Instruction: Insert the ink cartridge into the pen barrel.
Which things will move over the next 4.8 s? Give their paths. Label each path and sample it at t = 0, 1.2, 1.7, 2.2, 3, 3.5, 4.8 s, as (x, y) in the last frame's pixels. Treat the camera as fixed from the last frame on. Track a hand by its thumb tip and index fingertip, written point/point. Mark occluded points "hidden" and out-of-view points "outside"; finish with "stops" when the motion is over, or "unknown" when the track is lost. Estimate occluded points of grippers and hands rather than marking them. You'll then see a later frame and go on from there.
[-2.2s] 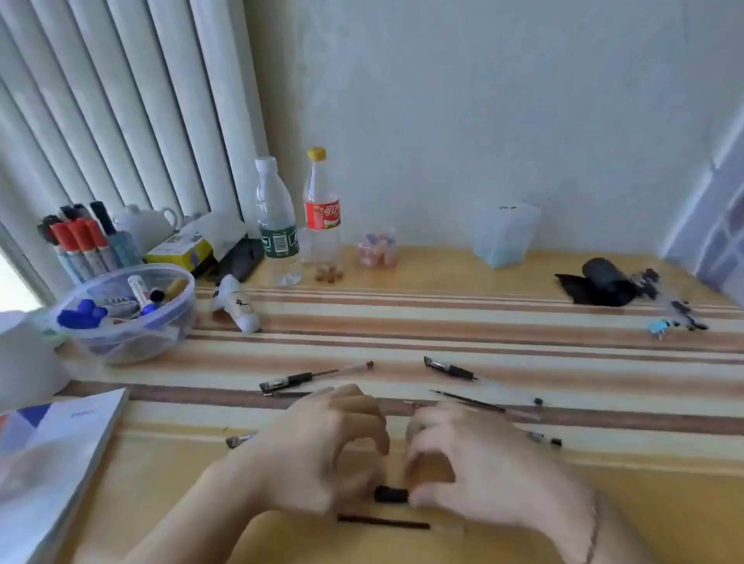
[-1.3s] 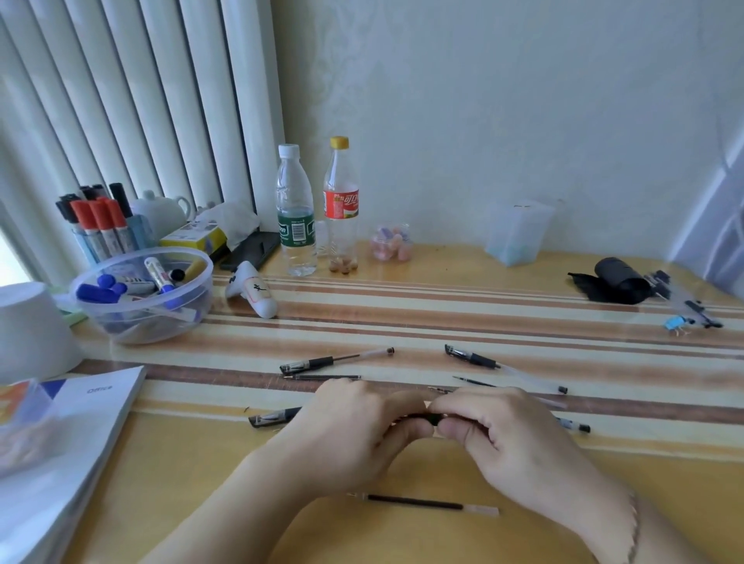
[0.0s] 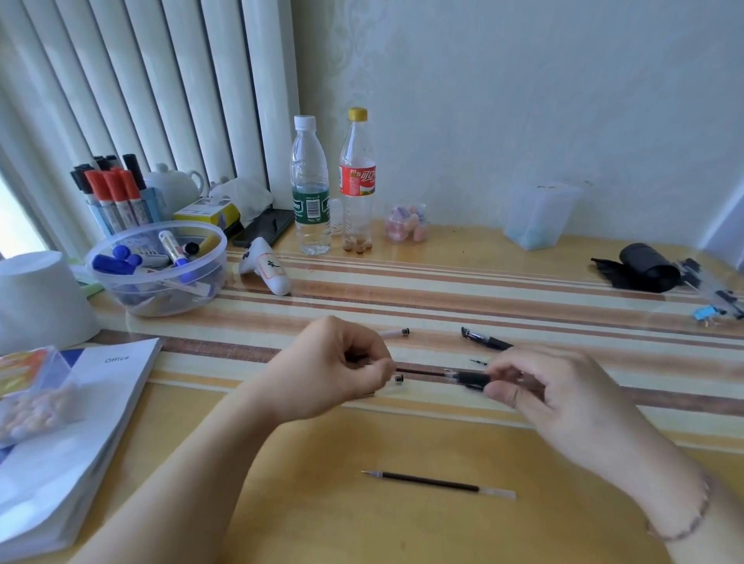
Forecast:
clear pen barrel with black grip: (486, 381) (547, 396) (514, 454) (522, 398) (536, 367) (527, 381) (477, 392)
black ink cartridge: (439, 484) (458, 504) (413, 413) (439, 405) (432, 373) (429, 389) (439, 380)
black ink cartridge: hidden (468, 399) (442, 472) stops
left hand: (390, 366)/(381, 386) (438, 492)/(439, 478) (392, 420)/(387, 424) (424, 411)/(416, 409) (400, 376)/(397, 383) (401, 388)/(392, 396) (455, 396)/(422, 379)
right hand: (482, 390)/(486, 389) (500, 415)/(511, 414) (481, 491)/(476, 457) (471, 401)/(472, 417) (506, 367)/(491, 363) (494, 380)/(477, 379) (462, 394)/(439, 391)

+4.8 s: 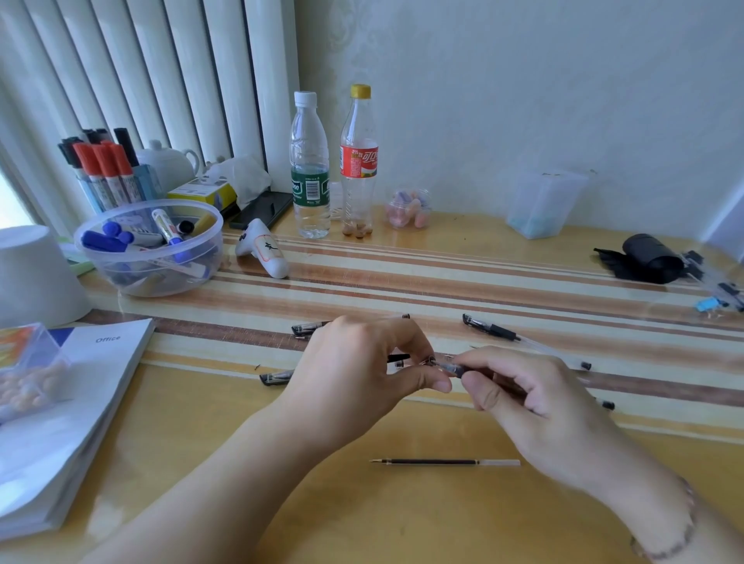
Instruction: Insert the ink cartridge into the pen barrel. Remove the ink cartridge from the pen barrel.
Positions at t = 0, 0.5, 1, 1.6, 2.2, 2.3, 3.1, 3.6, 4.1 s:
clear pen barrel with black grip: (482, 377) (485, 388) (463, 377) (480, 385) (497, 369) (503, 360) (485, 377) (472, 405) (454, 423)
clear pen cap with black clip: (398, 358) (403, 364) (395, 352) (398, 371) (395, 342) (396, 331) (426, 371) (408, 398) (387, 414)
left hand: (459, 381)/(425, 364) (455, 388)/(420, 371) (445, 377)/(412, 358) (445, 381)/(426, 369) (390, 346)/(422, 318) (382, 345)/(415, 318) (441, 378)/(424, 393) (400, 401)/(402, 353) (342, 369)/(339, 372)
right hand: (468, 379)/(443, 376) (456, 404)/(455, 381) (465, 378)/(462, 397) (456, 403)/(470, 386) (478, 374)/(485, 370) (484, 373)/(490, 359) (471, 389)/(469, 375) (445, 405)/(447, 401) (435, 416)/(432, 405)

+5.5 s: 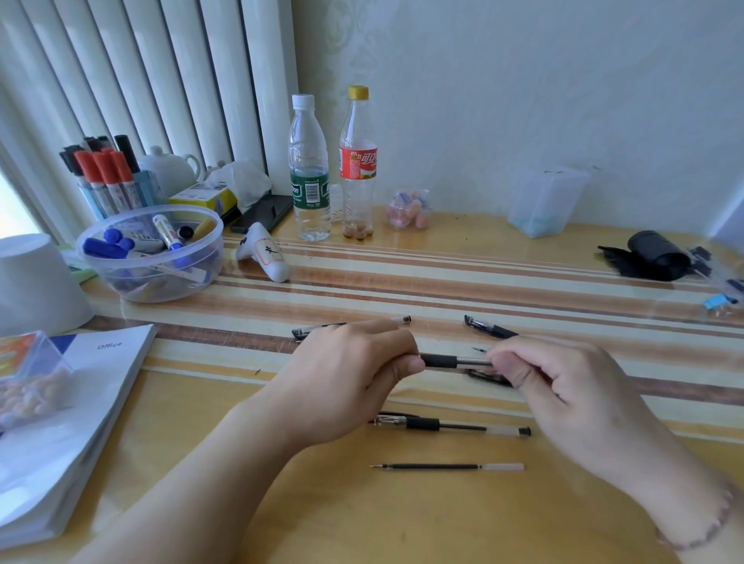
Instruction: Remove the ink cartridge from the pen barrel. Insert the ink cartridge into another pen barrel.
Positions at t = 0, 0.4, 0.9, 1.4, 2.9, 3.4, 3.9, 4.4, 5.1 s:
clear pen barrel with black grip: (465, 363) (463, 359) (460, 359) (464, 364) (552, 335) (535, 342) (474, 371) (499, 353) (483, 352)
black ink cartridge: (353, 394) (353, 394) (353, 394) (353, 394) (353, 394) (353, 409) (353, 342) (378, 355) (394, 342)
black ink cartridge: hidden hidden hidden hidden (461, 343) (465, 361) (416, 392) (400, 405) (400, 405)
left hand: (420, 354)/(405, 368) (413, 337)/(381, 372) (413, 336)/(379, 371) (419, 340)/(380, 373) (402, 325)/(398, 345) (372, 404)/(366, 391) (344, 339)/(343, 341) (365, 342)/(369, 347) (374, 335)/(380, 337)
right hand: (503, 351)/(487, 370) (487, 358)/(480, 351) (479, 355)/(479, 358) (480, 361)/(474, 366) (508, 344)/(498, 350) (499, 359)/(502, 366) (443, 378)/(451, 387) (504, 330)/(469, 324) (486, 355)/(475, 358)

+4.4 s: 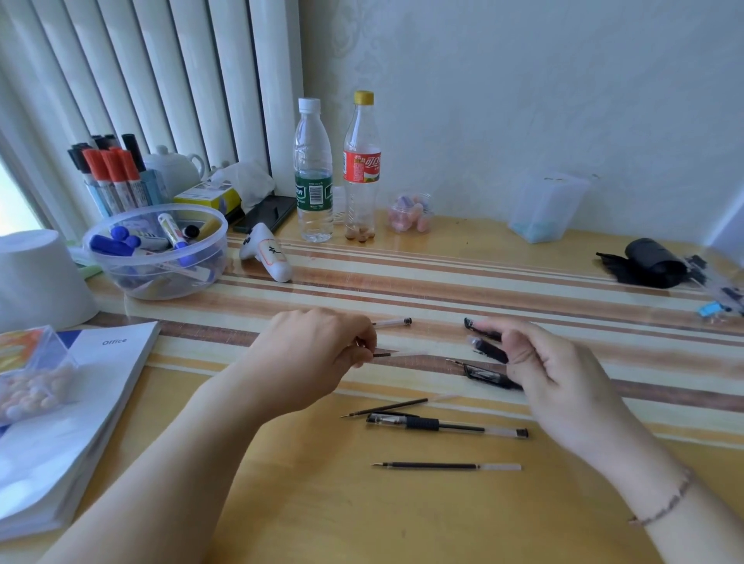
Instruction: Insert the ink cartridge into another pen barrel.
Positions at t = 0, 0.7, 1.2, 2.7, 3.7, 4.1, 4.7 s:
clear pen barrel with black grip: (500, 355) (482, 354) (481, 357) (473, 367) (453, 380) (472, 388) (469, 387)
black ink cartridge: (381, 355) (397, 343) (400, 349) (439, 349) hidden hidden hidden
left hand: (367, 343)/(371, 348) (377, 336)/(382, 338) (380, 340)/(384, 344) (422, 344)/(415, 324) (437, 382)/(428, 366) (436, 381)/(424, 366) (429, 383)/(411, 388)
right hand: (504, 332)/(470, 326) (486, 357)/(475, 360) (488, 362)/(473, 359) (464, 377)/(459, 363) (454, 383)/(462, 404) (445, 399)/(458, 393) (451, 394)/(454, 393)

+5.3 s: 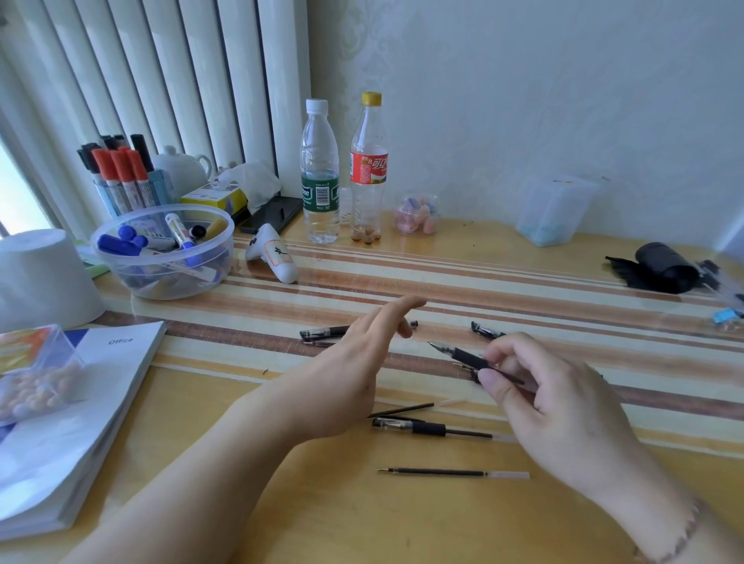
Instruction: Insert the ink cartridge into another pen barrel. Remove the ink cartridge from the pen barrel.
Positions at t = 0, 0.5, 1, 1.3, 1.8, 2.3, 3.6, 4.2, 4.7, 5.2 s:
clear pen barrel with black grip: (493, 370) (494, 368) (498, 365) (478, 376) (463, 379) (532, 347) (321, 400) (344, 394) (365, 399) (392, 406)
clear pen barrel with black grip: hidden hidden hidden hidden hidden (536, 394) (536, 394) (526, 390) (522, 383) (472, 388)
clear pen cap with black clip: hidden (409, 365) (422, 367) (417, 380) (422, 378) (470, 330) hidden hidden hidden (278, 410)
left hand: (360, 367)/(430, 301) (413, 367)/(431, 288) (426, 372)/(439, 286) (441, 385)/(459, 305) (429, 380)/(464, 311) (370, 427)/(373, 399) (319, 415)/(338, 370) (330, 406)/(337, 385) (443, 381)/(441, 332) (477, 388)/(457, 392)
right hand: (479, 376)/(482, 373) (482, 377)/(481, 364) (492, 370)/(491, 356) (476, 384)/(471, 372) (471, 379)/(465, 377) (521, 346)/(516, 338) (334, 386)/(337, 384) (517, 380)/(516, 370) (505, 383)/(509, 383) (476, 388)/(470, 412)

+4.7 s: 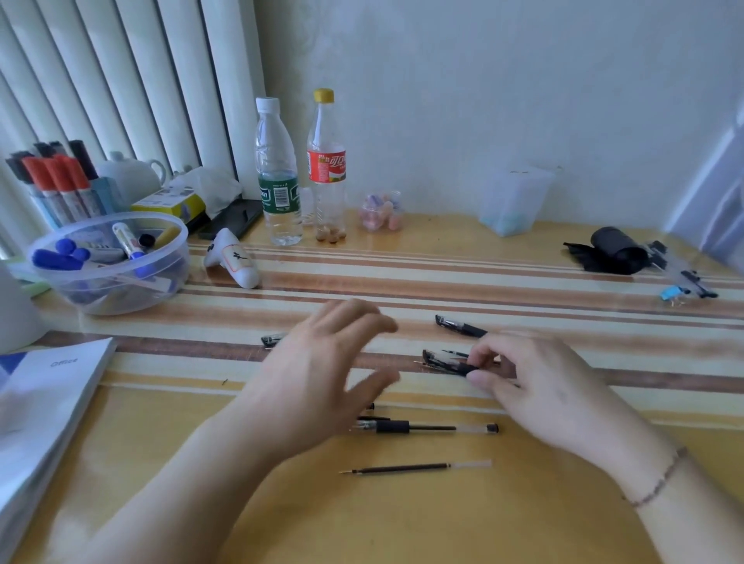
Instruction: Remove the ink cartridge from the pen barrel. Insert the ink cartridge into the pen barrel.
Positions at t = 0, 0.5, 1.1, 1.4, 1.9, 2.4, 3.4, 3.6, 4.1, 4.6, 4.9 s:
clear pen barrel with black grip: (320, 402) (343, 407) stops
clear pen barrel with black grip: (479, 372) (427, 381) (435, 368) (448, 360) (434, 364) (499, 356) (507, 376) (509, 376) (532, 367) (495, 384) hidden
black ink cartridge: hidden hidden hidden hidden hidden (488, 354) (439, 374) (455, 379) (454, 385) stops
black ink cartridge: hidden hidden hidden hidden hidden (453, 369) (453, 369) (453, 369) (467, 372) (432, 378) (408, 329)
clear pen cap with black clip: (441, 359) hidden hidden hidden hidden (343, 336) (366, 365) (346, 350) (358, 357) hidden hidden
left hand: (401, 377)/(398, 328) (433, 381)/(417, 386) (402, 353)/(382, 380) (398, 342)/(363, 377) (406, 347)/(382, 388) (376, 330)/(377, 357) (400, 367)/(394, 374) (385, 341)/(378, 353) (391, 354)/(382, 361) (404, 379)/(390, 380) (374, 332)/(371, 336)
right hand: (465, 373)/(469, 373) (434, 381)/(430, 405) (442, 367)/(425, 362) (430, 363)/(423, 344) (434, 363)/(429, 358) (469, 365)/(471, 351) (462, 384)/(458, 381) (475, 384)/(479, 388) (499, 377)/(506, 385) (467, 391)/(463, 389) (524, 314)/(493, 342)

